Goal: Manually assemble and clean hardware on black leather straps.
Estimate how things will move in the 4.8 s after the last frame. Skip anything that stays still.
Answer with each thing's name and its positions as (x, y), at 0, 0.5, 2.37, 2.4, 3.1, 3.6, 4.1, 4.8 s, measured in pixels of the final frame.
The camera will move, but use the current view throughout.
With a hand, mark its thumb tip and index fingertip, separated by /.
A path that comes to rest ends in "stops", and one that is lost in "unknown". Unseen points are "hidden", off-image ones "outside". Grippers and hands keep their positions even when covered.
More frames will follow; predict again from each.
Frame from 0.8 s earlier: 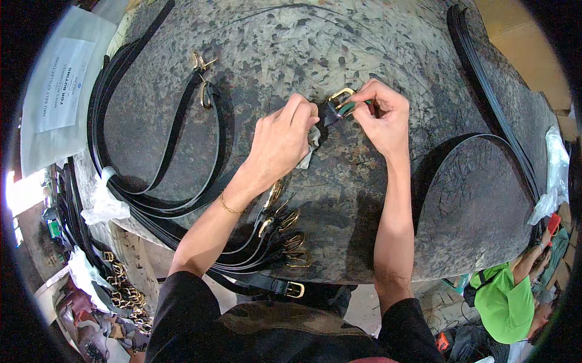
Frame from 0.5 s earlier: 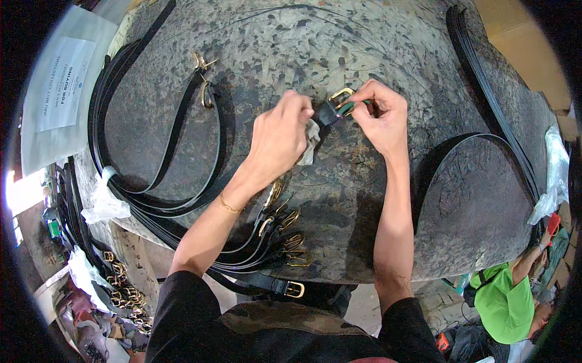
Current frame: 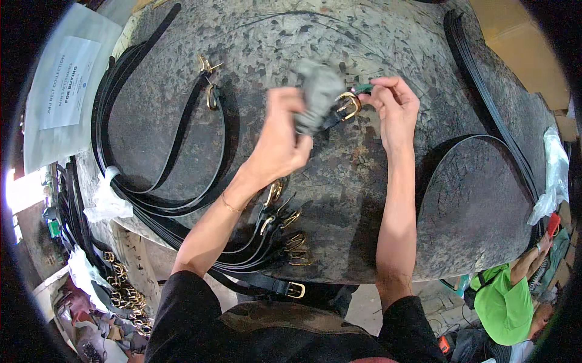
gray cleaning rag: (316, 93) (346, 105) (297, 99) (296, 99) (312, 104) (320, 98) (314, 100) (290, 93)
small green lighter: (363, 89) (405, 80) (406, 75) (406, 75) (405, 75) (403, 65) (382, 70) (442, 276)
black leather belt with gold buckle: (331, 120) (331, 120) (331, 120) (331, 120) (328, 116) (333, 111) (333, 102) (314, 87)
left hand: (300, 131)/(300, 104) (324, 140)/(338, 119) (285, 104)/(283, 89) (288, 105)/(288, 92) (321, 130)/(302, 126) (322, 122)/(306, 118) (327, 112)/(309, 106) (292, 116)/(290, 88)
right hand: (376, 88)/(372, 84) (415, 84)/(412, 76) (417, 82)/(415, 74) (417, 82)/(415, 74) (415, 83)/(414, 75) (407, 75)/(409, 67) (384, 85)/(388, 74) (431, 281)/(438, 281)

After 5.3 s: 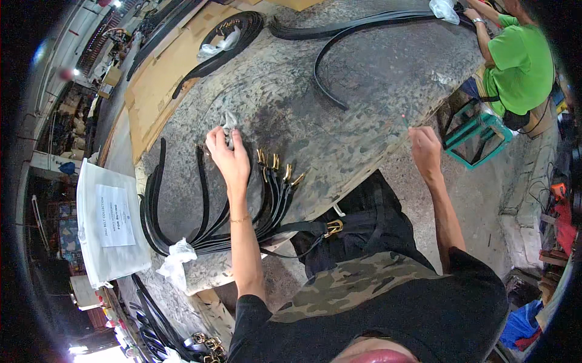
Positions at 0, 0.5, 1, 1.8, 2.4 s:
gray cleaning rag: (229, 125) (329, 102) (394, 159) (322, 151) (281, 148)
small green lighter: (407, 125) (414, 127) (456, 140) (370, 90) (281, 90)
black leather belt with gold buckle: (245, 127) (242, 139) (242, 139) (280, 120) (282, 120)
left hand: (235, 132)/(224, 128) (330, 116)/(325, 105) (385, 134)/(386, 133) (273, 129)/(269, 121) (282, 121)/(277, 120)
right hand: (412, 135)/(411, 131) (419, 128)/(423, 126) (458, 143)/(457, 144) (376, 93)/(379, 90) (286, 92)/(286, 87)

